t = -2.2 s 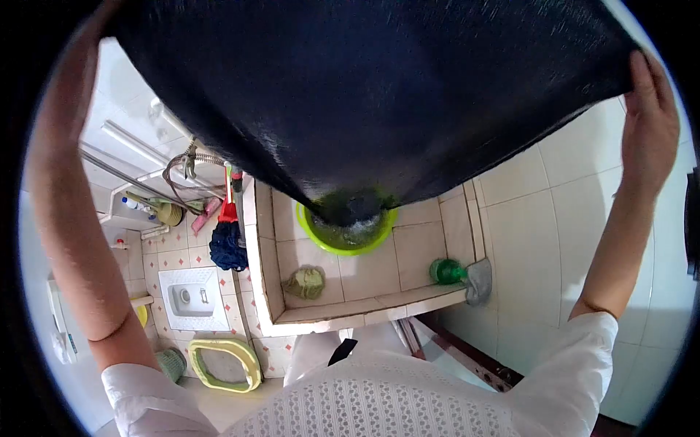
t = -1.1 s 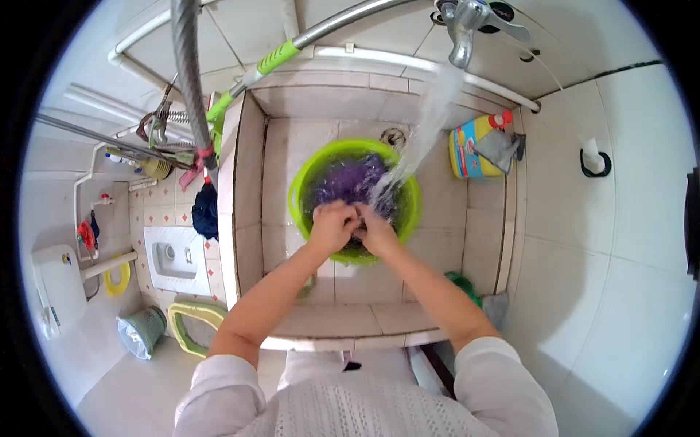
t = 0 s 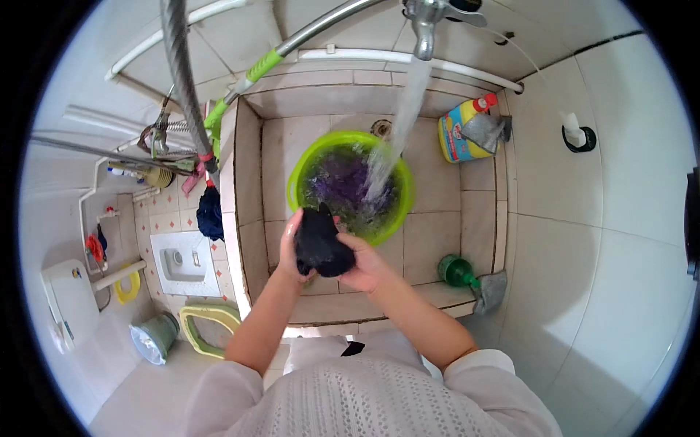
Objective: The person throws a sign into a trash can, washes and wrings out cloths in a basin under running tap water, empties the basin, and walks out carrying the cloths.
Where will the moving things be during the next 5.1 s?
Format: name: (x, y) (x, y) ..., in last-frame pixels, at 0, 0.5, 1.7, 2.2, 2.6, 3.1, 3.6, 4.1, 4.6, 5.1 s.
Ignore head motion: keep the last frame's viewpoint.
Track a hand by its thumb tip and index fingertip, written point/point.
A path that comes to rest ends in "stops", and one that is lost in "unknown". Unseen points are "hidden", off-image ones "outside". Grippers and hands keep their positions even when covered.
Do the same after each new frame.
black cloth: (320, 245) (317, 259) (498, 287) (488, 271) (475, 269) (475, 269) (440, 229) (400, 222) (354, 207) (379, 224)
purple cloth: (343, 178) (343, 178) (343, 178) (333, 185) (338, 198) (325, 218) (356, 208) (327, 178) stops
left hand: (304, 215)/(323, 208) (328, 286)/(304, 268) (370, 255)/(377, 235) (357, 227)/(349, 216) (342, 184)/(333, 166) (307, 194)/(328, 196) (339, 200)/(328, 182) (368, 219)/(381, 217) (348, 219)/(340, 200) (383, 246)/(372, 211)
right hand: (337, 232)/(324, 231) (339, 223)/(318, 212) (461, 287)/(461, 281) (481, 286)/(487, 256) (351, 202)/(362, 177) (289, 254)/(294, 239) (451, 239)/(470, 221) (422, 230)/(420, 206) (364, 212)/(368, 193) (381, 236)/(384, 210)

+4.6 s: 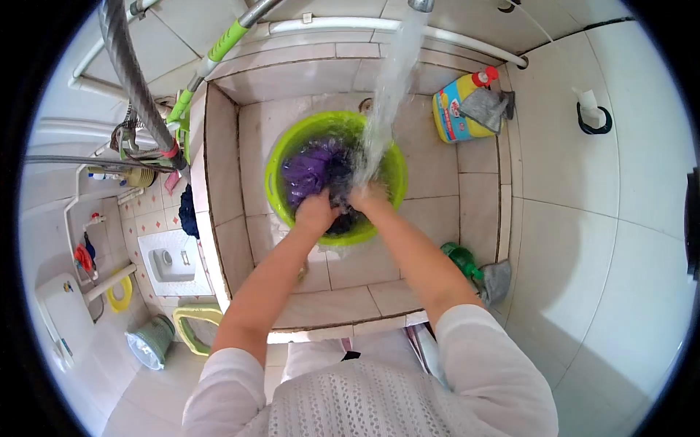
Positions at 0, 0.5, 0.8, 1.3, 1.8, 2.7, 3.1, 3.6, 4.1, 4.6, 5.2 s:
black cloth: (342, 197) (371, 222) (334, 180) (344, 193) (302, 217) (317, 200) (299, 193) (321, 180) (356, 219) (382, 298) (325, 298)
left hand: (336, 210)/(327, 190) (376, 247)/(362, 206) (342, 212)/(336, 193) (350, 222)/(337, 188) (305, 195)/(322, 188) (285, 190)/(309, 183) (257, 165)/(293, 170) (297, 183)/(313, 177) (360, 238)/(365, 176) (374, 302)/(402, 279) (295, 230)/(305, 212)
right hand: (354, 201)/(357, 180) (375, 234)/(377, 202) (349, 200)/(347, 185) (362, 193)/(364, 178) (321, 200)/(322, 186) (343, 161)/(358, 164) (285, 229)/(291, 212) (360, 153)/(355, 155) (357, 228)/(366, 218) (370, 211)/(346, 217) (367, 256)/(328, 264)

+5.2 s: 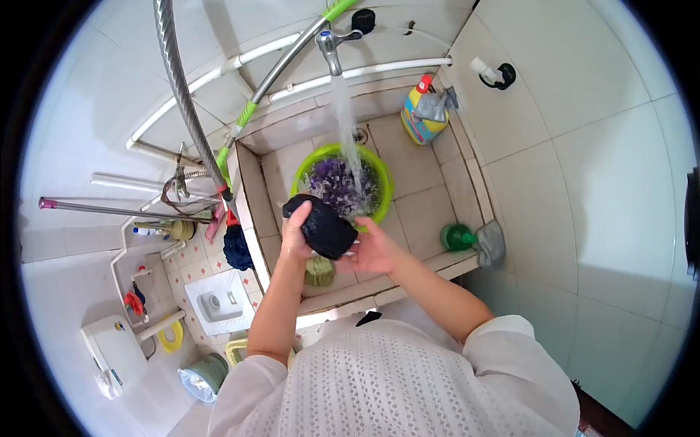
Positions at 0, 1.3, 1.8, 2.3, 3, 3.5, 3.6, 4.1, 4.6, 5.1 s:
black cloth: (324, 226) (338, 220) (301, 284) (420, 254) (487, 232) (490, 238) (490, 237) (494, 243) stops
purple cloth: (339, 182) (339, 182) (339, 182) (339, 182) (337, 205) (332, 223) (327, 217) (331, 205) (325, 191) (329, 204)
left hand: (307, 204)/(313, 197) (352, 230)/(346, 234) (325, 218)/(324, 220) (362, 265)/(356, 261) (368, 181)/(363, 180) (353, 203)/(350, 196) (348, 194)/(344, 188) (332, 194)/(328, 191) (303, 191)/(313, 197) (306, 194)/(317, 190)
right hand: (356, 219)/(336, 233) (343, 189)/(329, 198) (315, 287)/(314, 276) (323, 288)/(321, 284) (485, 237)/(489, 218) (484, 248)/(493, 217) (485, 248)/(493, 217) (392, 246)/(386, 241) (334, 202)/(341, 194) (344, 181)/(352, 176)

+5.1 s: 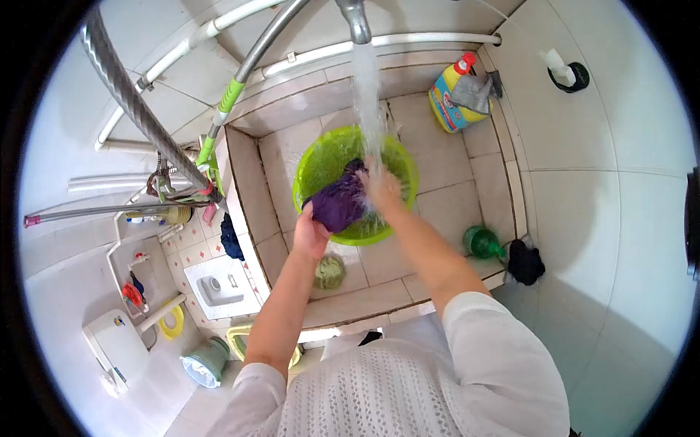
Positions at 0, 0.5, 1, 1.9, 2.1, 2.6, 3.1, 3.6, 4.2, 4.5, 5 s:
purple cloth: (340, 200) (363, 206) (356, 191) hidden (161, 354) (340, 184) (406, 210) (348, 260) (352, 293) (349, 246) (345, 267)
left hand: (313, 198)/(327, 190) (330, 206)/(327, 190) (342, 202)/(342, 201) unknown
right hand: (359, 176)/(369, 169) (372, 187)/(376, 157) (392, 183)/(383, 176) unknown

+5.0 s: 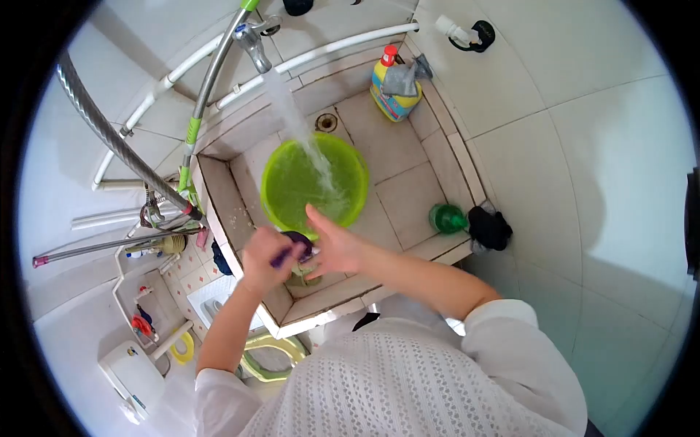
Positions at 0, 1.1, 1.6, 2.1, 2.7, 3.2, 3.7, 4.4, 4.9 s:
purple cloth: (292, 248) (300, 288) (450, 239) (481, 212) (490, 219) stops
olive green cloth: (303, 276) (303, 276) (301, 266) (311, 270) (318, 194) (314, 201) (316, 197) (300, 210) (309, 201)
left hand: (295, 249)/(288, 247) (316, 279)/(324, 279) (325, 277)/(319, 259) (308, 281)/(296, 261) (302, 212)/(287, 191) (294, 189)/(306, 185) (280, 204)/(288, 196) (272, 206)/(285, 197) (271, 192)/(294, 190)
right hand: (303, 218)/(305, 226) (295, 325)/(289, 318) (401, 260)/(399, 252) (472, 243)/(461, 209) (320, 206)/(323, 194) (308, 196)/(313, 190) (320, 176)/(324, 169) (287, 185)/(296, 183) (275, 221)/(278, 217)

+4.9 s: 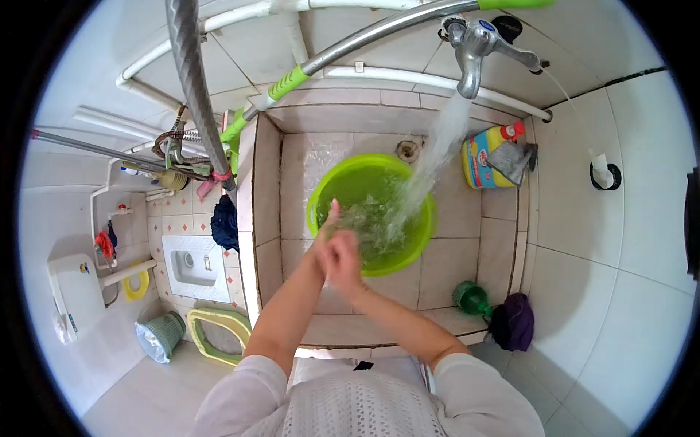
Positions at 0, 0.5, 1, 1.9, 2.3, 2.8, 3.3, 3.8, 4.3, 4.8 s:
olive green cloth: (361, 227) (361, 222) (377, 256) (329, 311) (337, 300) (342, 292) (345, 287) (312, 301) hidden hidden
lime green plastic basin: (371, 214) (371, 214) (371, 214) (371, 214) (371, 214) (371, 214) (368, 215) (332, 243) (275, 269) (279, 284)
chrome faucet handle: (520, 56) (520, 56) (520, 56) (520, 56) (520, 56) (520, 56) (520, 56) (505, 48) (471, 34) (471, 34)
left hand: (335, 204)/(354, 210) (360, 245)/(346, 214) (371, 278)/(374, 255) (336, 321)/(327, 309) (359, 304)/(371, 302) (357, 297)/(353, 297) (341, 254)/(339, 256) (310, 270)/(299, 276) (244, 353)/(235, 358) (223, 367)/(212, 376)
right hand: (329, 242)/(333, 238) (383, 232)/(387, 230) (393, 241)/(388, 247) (350, 272)/(338, 265) (309, 352)/(304, 347) (316, 322)/(316, 318) (431, 294)/(431, 275) (500, 76)/(535, 59) (501, 221)/(499, 185) (512, 330)/(528, 304)

